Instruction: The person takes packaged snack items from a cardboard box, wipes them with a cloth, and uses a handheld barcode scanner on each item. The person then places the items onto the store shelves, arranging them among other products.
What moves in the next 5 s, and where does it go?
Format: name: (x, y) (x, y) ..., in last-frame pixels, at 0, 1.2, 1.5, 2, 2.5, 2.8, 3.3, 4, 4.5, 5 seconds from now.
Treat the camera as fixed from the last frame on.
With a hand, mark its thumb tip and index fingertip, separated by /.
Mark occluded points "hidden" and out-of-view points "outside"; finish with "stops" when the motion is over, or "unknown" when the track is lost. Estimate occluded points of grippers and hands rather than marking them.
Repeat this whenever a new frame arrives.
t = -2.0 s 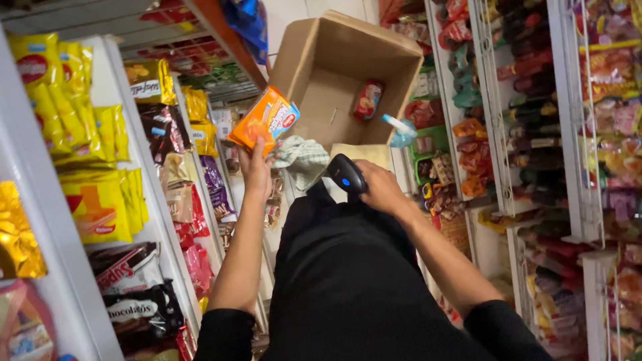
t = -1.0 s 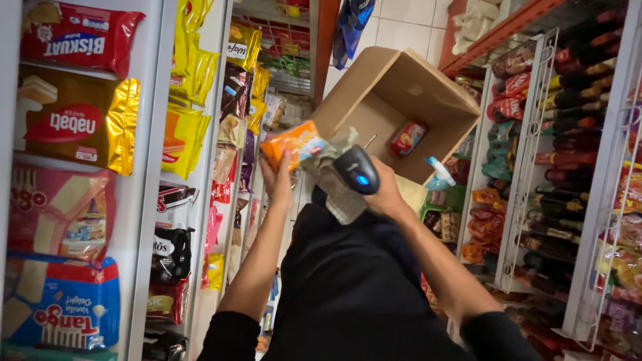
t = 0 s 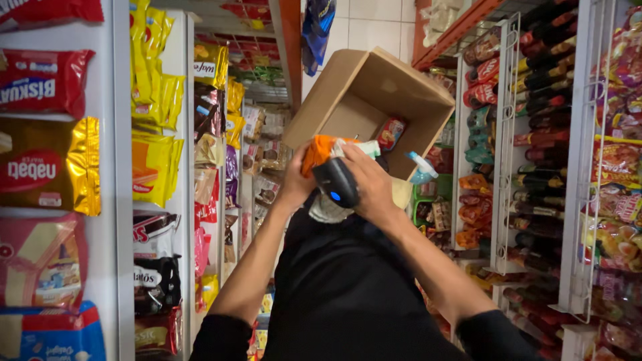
orange Malkist cracker pack: (326, 149) (283, 158) (280, 167) (333, 160) (346, 175) (314, 146) (338, 132) (403, 176) (335, 212) (258, 316)
black handheld barcode scanner: (336, 183) (346, 135) (327, 163) (384, 138) (387, 145) (396, 148) (389, 182) (428, 140) (384, 178) (340, 158)
green and white checkered cloth: (329, 206) (326, 173) (311, 185) (321, 187) (333, 189) stops
left hand: (330, 167)/(320, 139) (282, 176)/(258, 158) (274, 179)/(261, 170) (333, 186)/(325, 163) (340, 183)/(335, 153) (316, 165)/(312, 140) (340, 151)/(332, 135) (407, 193)/(413, 185) (357, 229)/(297, 212) outside/(176, 341)
right hand: (341, 176)/(340, 154) (343, 152)/(347, 140) (335, 182)/(332, 161) (362, 145)/(368, 137) (362, 166)/(366, 143) (370, 162)/(376, 152) (375, 201)/(379, 200) (427, 161)/(412, 138) (370, 211)/(356, 169) (309, 211)/(292, 158)

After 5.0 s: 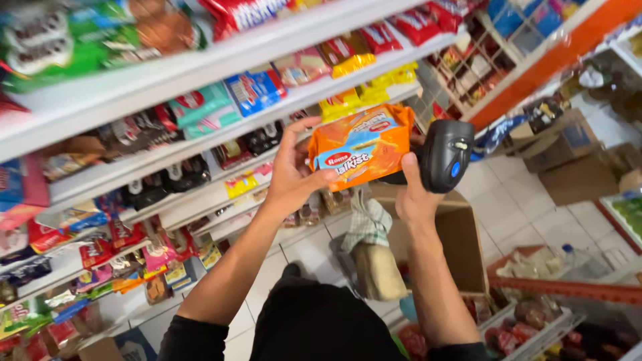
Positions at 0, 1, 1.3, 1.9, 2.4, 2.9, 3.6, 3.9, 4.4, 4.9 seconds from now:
orange Malkist cracker pack: (359, 147) outside outside outside hidden hidden hidden hidden hidden hidden
red Malkist cracker pack: (422, 272) (422, 272) (422, 272) (422, 272) (422, 272) (422, 272) (422, 272) (431, 274) (424, 277) (432, 251)
black handheld barcode scanner: (445, 155) outside outside outside (402, 20) (413, 244) (481, 269) (475, 281) (472, 273) (469, 254)
left hand: (336, 175)/(317, 124) outside outside outside (327, 59)/(330, 31) (383, 238)/(391, 231) (431, 267)/(429, 260) (423, 275)/(416, 273) (421, 280)/(410, 275) (419, 251)/(413, 247)
right hand: (407, 158)/(428, 137) outside outside outside (361, 37)/(377, 2) (393, 244)/(397, 244) (477, 285)/(486, 272) (466, 298)/(480, 279) (465, 293)/(477, 273) (467, 274)/(474, 254)

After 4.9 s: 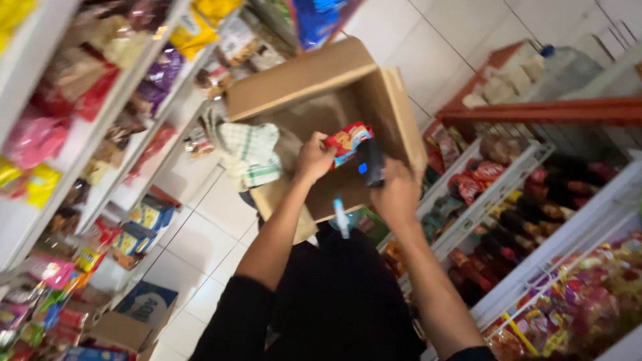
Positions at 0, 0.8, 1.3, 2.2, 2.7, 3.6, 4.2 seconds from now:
red Malkist cracker pack: (348, 141) (256, 203) (233, 202) (207, 202) (190, 219) (148, 258) (95, 244)
black handheld barcode scanner: (369, 163) (315, 152) (283, 145) stops
pale yellow cloth: (276, 206) (276, 206) (276, 206) (255, 233) (64, 268) (78, 251) outside
left hand: (332, 149)/(326, 143) (241, 235)/(240, 217) (218, 235)/(220, 214) (194, 230)/(205, 216) (144, 230)/(158, 212) (129, 289)/(124, 246) (95, 259)/(119, 230)
right hand: (378, 181)/(381, 154) (317, 159)/(321, 149) (286, 151)/(294, 144) (254, 230)/(265, 208) (135, 293)/(89, 272) (167, 247)/(147, 226) (96, 310)/(74, 282)

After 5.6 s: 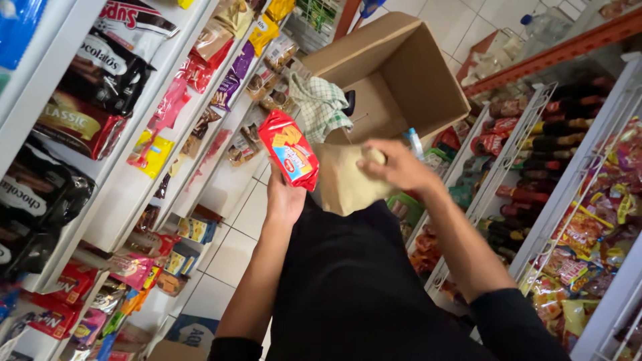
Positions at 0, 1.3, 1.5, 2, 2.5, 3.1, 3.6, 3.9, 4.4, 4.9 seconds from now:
red Malkist cracker pack: (289, 150) (261, 162) (244, 137) (238, 157) (271, 180) (267, 184) (272, 169) (269, 164) (279, 147) (331, 108)
green and white checkered cloth: (319, 105) (267, 106) (257, 164) (262, 155) (273, 144) (281, 147) (303, 168) (320, 191) (339, 108) (334, 95)
pale yellow cloth: (349, 178) (364, 148) stops
left hand: (270, 159)/(290, 143) (245, 166)/(251, 158) (249, 168)/(232, 155) (243, 165)/(240, 153) (246, 176)/(260, 157) (258, 186)/(262, 165) (251, 181)/(267, 162) (250, 174)/(265, 157) (257, 159)/(272, 140) (323, 106)/(314, 96)
right hand: (360, 165)/(358, 154) (301, 118)/(303, 103) (281, 201)/(265, 187) (292, 201)/(258, 179) (282, 168)/(274, 135) (289, 171)/(283, 148) (301, 170)/(299, 156) (328, 172)/(329, 167) (346, 81)/(347, 70) (343, 108)/(339, 101)

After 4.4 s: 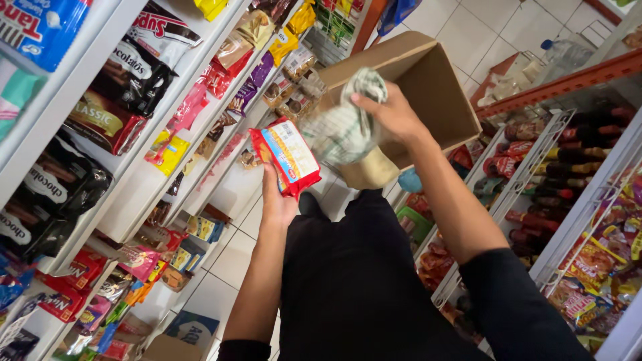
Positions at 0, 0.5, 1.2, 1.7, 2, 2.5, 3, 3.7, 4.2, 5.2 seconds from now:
red Malkist cracker pack: (286, 155) (340, 121) (361, 94) (361, 97) (354, 109) (323, 143) (268, 174) (261, 188) (255, 164) outside
black handheld barcode scanner: (361, 113) (361, 113) (357, 115) (366, 119) (398, 108) (417, 132) (307, 173) (323, 157) (305, 141) outside
left hand: (263, 165)/(279, 148) (331, 120)/(324, 109) (365, 92)/(340, 88) (364, 94)/(342, 92) (354, 107)/(341, 101) (304, 142)/(315, 129) (260, 176)/(257, 160) (261, 215)/(242, 181) (211, 210)/(174, 189) unknown
right hand: (354, 98)/(356, 87) (352, 121)/(350, 115) (367, 123)/(355, 107) (375, 131)/(373, 120) (398, 114)/(403, 101) (438, 115)/(413, 112) (310, 187)/(295, 184) (311, 169)/(306, 164) (294, 175)/(282, 140) outside

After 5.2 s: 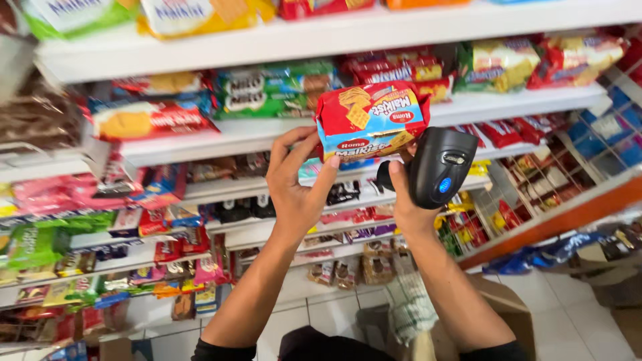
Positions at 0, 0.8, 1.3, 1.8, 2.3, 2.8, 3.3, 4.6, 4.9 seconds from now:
red Malkist cracker pack: (371, 120) outside outside (321, 8) hidden hidden hidden hidden hidden
black handheld barcode scanner: (439, 166) (374, 74) (361, 62) (445, 134) (495, 309) outside outside outside outside
green and white checkered cloth: (411, 304) (411, 304) (411, 304) (411, 304) (411, 304) (427, 298) (423, 306) (484, 354) (481, 353)
pale yellow cloth: (422, 346) (422, 346) (422, 346) (422, 346) (422, 346) (422, 346) outside outside outside
open cardboard box: (487, 316) (487, 316) (487, 316) (487, 316) (487, 316) (478, 333) (473, 330) outside (542, 358)
left hand: (335, 159)/(320, 134) (297, 40)/(278, 21) (297, 35)/(287, 18) (370, 135)/(376, 117) (437, 292)/(449, 279) (421, 349)/(429, 324) (420, 339)/(425, 322) outside outside
right hand: (393, 166)/(419, 144) (342, 65)/(383, 15) (344, 59)/(360, 15) (400, 129)/(418, 101) (470, 304)/(477, 302) outside outside outside outside

